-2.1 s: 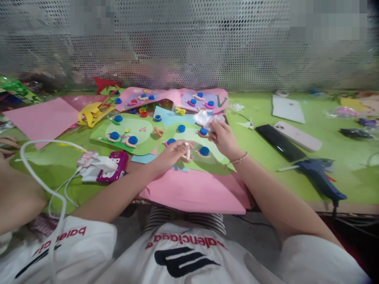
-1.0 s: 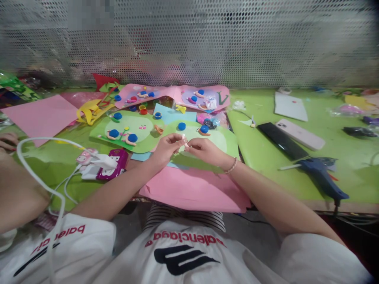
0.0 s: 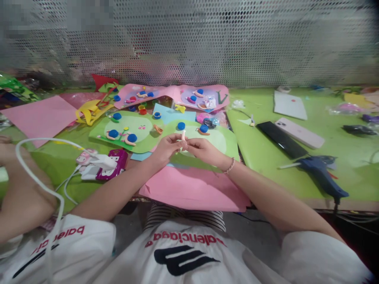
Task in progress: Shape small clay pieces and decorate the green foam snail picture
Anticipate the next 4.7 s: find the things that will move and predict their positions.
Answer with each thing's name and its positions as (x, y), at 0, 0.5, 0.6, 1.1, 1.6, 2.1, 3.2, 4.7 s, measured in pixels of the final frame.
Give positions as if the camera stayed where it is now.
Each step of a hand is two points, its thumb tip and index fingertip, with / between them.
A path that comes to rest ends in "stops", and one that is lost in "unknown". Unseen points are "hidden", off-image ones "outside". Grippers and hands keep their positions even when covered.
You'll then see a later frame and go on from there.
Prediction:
left hand: (188, 141)/(186, 140) (183, 134)/(182, 137) (181, 132)/(180, 134) (186, 138)/(187, 141) (183, 134)/(184, 139) (183, 137)/(180, 138) (187, 143)/(187, 142) (188, 142)/(186, 141)
right hand: (182, 145)/(184, 153) (186, 142)/(186, 146) (192, 138)/(186, 137) (193, 131)/(194, 138) (191, 132)/(190, 136) (190, 135)/(189, 140) (190, 138)/(187, 137) (190, 139)/(184, 142)

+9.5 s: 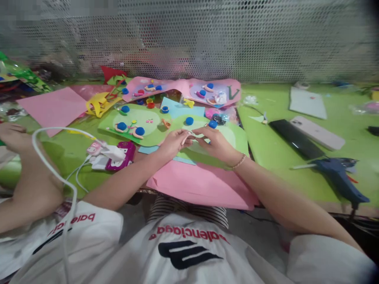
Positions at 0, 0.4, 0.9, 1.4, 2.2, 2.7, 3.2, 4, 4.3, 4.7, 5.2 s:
clear bag of black clay: (220, 118) (220, 118) (220, 118) (220, 118) (220, 118) (222, 117) (221, 114) (220, 109) (218, 114) (210, 119) (201, 138)
left hand: (190, 131)/(190, 134) (190, 137)/(190, 135) (192, 139)/(192, 135) (192, 133)/(191, 135) (189, 127)/(186, 133) (193, 132)/(189, 132) (193, 134)/(192, 137) (190, 131)/(188, 131) (190, 131)/(191, 133) (195, 135)/(192, 133) (195, 132)/(194, 136)
right hand: (198, 138)/(190, 133) (194, 141)/(186, 135) (198, 138)/(191, 138) (198, 138)/(191, 135) (218, 120)/(215, 114) (224, 120)/(224, 118) unknown

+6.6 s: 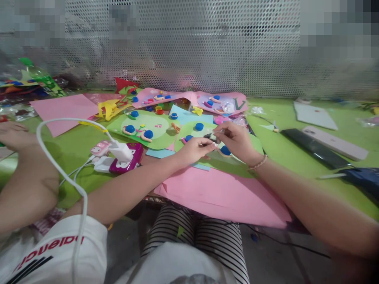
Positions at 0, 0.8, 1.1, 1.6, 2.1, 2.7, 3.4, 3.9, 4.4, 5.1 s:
left hand: (218, 145)/(218, 149) (216, 145)/(216, 150) (215, 141)/(215, 148) (215, 142)/(215, 148) (217, 146)/(216, 151) (218, 147)/(217, 151) (214, 135)/(214, 144) (216, 141)/(215, 149) (214, 137)/(214, 145) (218, 137)/(215, 146)
right hand: (214, 134)/(214, 133) (215, 136)/(214, 141) (216, 140)/(212, 143) (216, 142)/(208, 147) (213, 139)/(210, 143) (213, 139)/(210, 140) (215, 136)/(210, 137) (217, 142)/(215, 144) (215, 138)/(215, 140) (218, 136)/(214, 133)

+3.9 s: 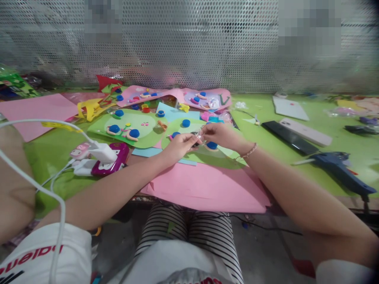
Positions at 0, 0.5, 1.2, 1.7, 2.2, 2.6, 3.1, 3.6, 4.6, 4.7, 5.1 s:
left hand: (201, 136)/(200, 144) (198, 133)/(199, 141) (201, 132)/(200, 141) (201, 137)/(201, 143) (202, 137)/(201, 144) (205, 142)/(202, 147) (201, 134)/(202, 142) (201, 134)/(203, 142) (198, 128)/(195, 139) (198, 128)/(195, 140) (201, 132)/(196, 139)
right hand: (202, 137)/(200, 139) (200, 133)/(200, 135) (203, 131)/(199, 128) (203, 133)/(193, 134) (201, 133)/(196, 132) (197, 136)/(196, 140) (201, 129)/(198, 133) (204, 130)/(206, 134) (209, 121)/(211, 129) (208, 120)/(213, 131) (201, 122)/(203, 129)

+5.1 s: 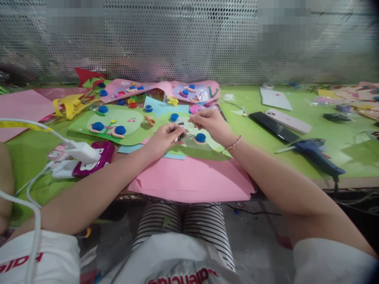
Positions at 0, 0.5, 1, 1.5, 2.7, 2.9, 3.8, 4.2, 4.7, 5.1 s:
clear bag of black clay: (182, 132) (183, 130) (184, 133) (182, 134) (180, 133) (180, 131) (187, 132) (187, 134) (188, 138) (187, 138)
left hand: (187, 126)/(183, 133) (188, 128)/(183, 132) (188, 128)/(186, 131) (185, 125)/(185, 129) (182, 121)/(182, 127) (182, 121)/(183, 128) (188, 130)/(187, 134) (190, 131)/(190, 136) (192, 135)/(191, 141) (191, 134)/(191, 139)
right hand: (187, 115)/(190, 123) (185, 124)/(190, 122) (183, 126)/(181, 125) (184, 127)/(177, 123) (186, 129)/(175, 124) (192, 120)/(184, 120) (189, 129)/(186, 129) (188, 132)/(186, 133) (189, 135)/(187, 136) (187, 132)/(187, 134)

